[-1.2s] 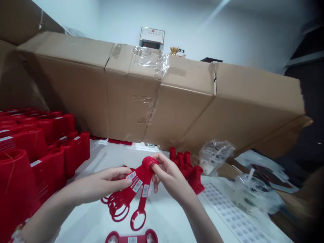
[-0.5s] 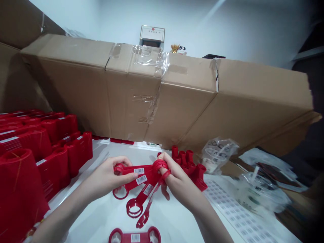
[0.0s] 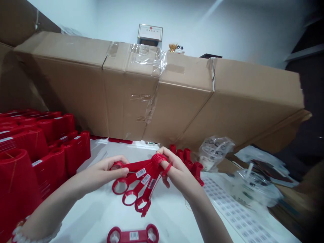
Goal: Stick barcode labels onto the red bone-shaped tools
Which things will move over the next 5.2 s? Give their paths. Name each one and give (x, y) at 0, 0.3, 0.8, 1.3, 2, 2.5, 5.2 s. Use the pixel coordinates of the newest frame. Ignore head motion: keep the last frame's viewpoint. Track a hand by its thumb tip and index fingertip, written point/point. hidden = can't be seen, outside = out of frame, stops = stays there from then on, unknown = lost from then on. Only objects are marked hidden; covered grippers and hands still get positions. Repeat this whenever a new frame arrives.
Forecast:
bunch of red bone-shaped tools: (143, 177) (146, 178) (151, 175) (149, 171) (148, 174) (146, 172) (141, 203)
strip of barcode labels: (95, 162) (95, 162) (95, 162) (95, 162) (95, 162) (95, 162) (137, 160)
left hand: (134, 165)/(130, 171) (135, 183)/(130, 175) (147, 190)/(143, 179) (139, 185)/(140, 176) (134, 189)/(136, 178) (133, 189)/(134, 179) (143, 169)/(134, 167)
right hand: (155, 159)/(159, 163) (157, 159)/(162, 164) (161, 151)/(164, 160) (163, 160)/(166, 156) (158, 157)/(170, 163) (159, 148)/(166, 162) (147, 177)/(147, 180)

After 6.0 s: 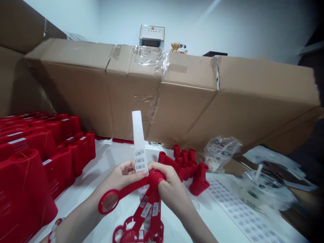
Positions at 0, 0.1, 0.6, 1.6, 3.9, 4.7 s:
bunch of red bone-shaped tools: (148, 206) (148, 205) (147, 204) (154, 204) (163, 205) (162, 191)
strip of barcode labels: (140, 162) (140, 162) (140, 163) (150, 162) hidden (106, 182)
left hand: (149, 167)/(143, 169) (145, 163)/(142, 162) (133, 155)/(130, 162) (142, 168)/(134, 180) (144, 177)/(147, 173) (161, 198)/(160, 183)
right hand: (154, 180)/(148, 181) (155, 180)/(148, 182) (156, 180)/(148, 182) (159, 177)/(157, 181) (167, 169)/(161, 172) (161, 160)/(160, 163)

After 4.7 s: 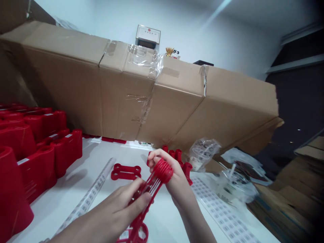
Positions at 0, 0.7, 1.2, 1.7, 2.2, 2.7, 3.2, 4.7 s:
bunch of red bone-shaped tools: (150, 188) (150, 185) (146, 180) (144, 182) (147, 181) (143, 182) (135, 188) (121, 230)
left hand: (149, 195)/(148, 181) (150, 204)/(148, 206) (141, 194)/(135, 200) (141, 209)/(140, 201) (144, 196)/(140, 204) (141, 186)/(138, 204) (136, 194)/(128, 200) outside/(112, 234)
right hand: (151, 159)/(149, 161) (159, 158)/(156, 157) (161, 159)/(162, 158) (159, 160)/(163, 161) (165, 163)/(168, 160) (156, 175)/(157, 172) (152, 180)/(151, 176) (128, 241)/(126, 233)

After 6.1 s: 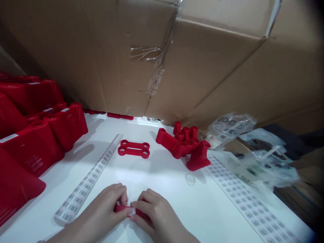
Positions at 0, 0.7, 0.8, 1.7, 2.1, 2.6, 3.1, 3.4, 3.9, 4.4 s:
bunch of red bone-shaped tools: (132, 211) (151, 185) (159, 179) (163, 182) stops
stack of red bone-shaped tools: (132, 214) (151, 187) (158, 181) hidden hidden hidden hidden hidden hidden hidden
strip of barcode labels: (91, 179) (91, 179) (100, 165) hidden hidden hidden hidden hidden hidden hidden
left hand: (128, 207)/(122, 207) (110, 202)/(115, 189) (106, 186)/(110, 177) (122, 153)/(126, 144) (151, 151)/(151, 145) (151, 167)/(144, 157) (156, 173)/(150, 160) (158, 178)/(151, 165) (153, 171)/(145, 171) (151, 174)/(144, 164)
right hand: (131, 215)/(132, 216) (157, 188)/(152, 187) (163, 183)/(158, 176) (120, 147)/(116, 147) (148, 138)/(152, 124) (171, 125)/(164, 122) (172, 125)/(168, 125) (185, 117)/(178, 119) (195, 116)/(188, 116) (220, 114)/(211, 114)

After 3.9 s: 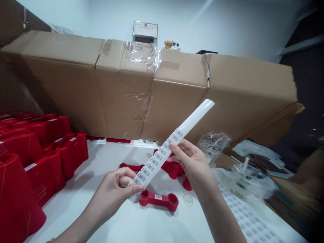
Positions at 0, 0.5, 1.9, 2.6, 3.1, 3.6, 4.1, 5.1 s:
strip of barcode labels: (164, 153) (174, 149) (210, 169) (196, 178) (157, 182) (150, 185) (160, 176) (162, 177)
small stack of red bone-shaped tools: hidden hidden (136, 178) (134, 180) (132, 170) (134, 173) (151, 148) (152, 148)
left hand: (146, 184)/(140, 185) (145, 188)/(140, 182) (137, 183)/(135, 178) (140, 185)/(138, 181) (143, 165)/(146, 156) (148, 172)/(140, 173) (158, 176)/(157, 171) (150, 158)/(146, 167)
right hand: (168, 141)/(166, 140) (179, 139)/(178, 139) (191, 153)/(191, 160) (177, 168)/(171, 159) (157, 203)/(145, 158) (145, 160)/(151, 173) (167, 142)/(168, 154) (167, 144)/(167, 156)

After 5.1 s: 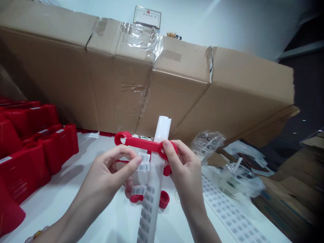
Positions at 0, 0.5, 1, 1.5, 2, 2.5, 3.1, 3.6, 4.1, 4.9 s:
strip of barcode labels: (154, 181) (156, 180) (154, 180) (154, 179) (153, 178) (145, 178) (147, 179) (151, 185) (155, 183) (158, 181)
small stack of red bone-shaped tools: (144, 144) (142, 149) (142, 149) (142, 149) (144, 144) (131, 153) (135, 152) (141, 168) (145, 168) (147, 175)
barcode label: (144, 157) (139, 151) (140, 151) (140, 151) (142, 144) (130, 152) (135, 152) (141, 168) (151, 169) (162, 191)
left hand: (143, 156)/(138, 165) (135, 149)/(133, 156) (137, 148)/(134, 156) (136, 147)/(135, 154) (122, 136)/(108, 147) (136, 149)/(104, 127) (120, 137)/(94, 120) (114, 153)/(109, 125) (123, 169)/(121, 132) (125, 174)/(122, 130)
right hand: (163, 140)/(161, 153) (165, 140)/(161, 156) (165, 141)/(161, 156) (165, 141)/(160, 155) (164, 139)/(161, 153) (158, 145)/(154, 164) (155, 150)/(151, 158) (160, 169)/(154, 167) (166, 151)/(158, 157) (170, 156)/(161, 158)

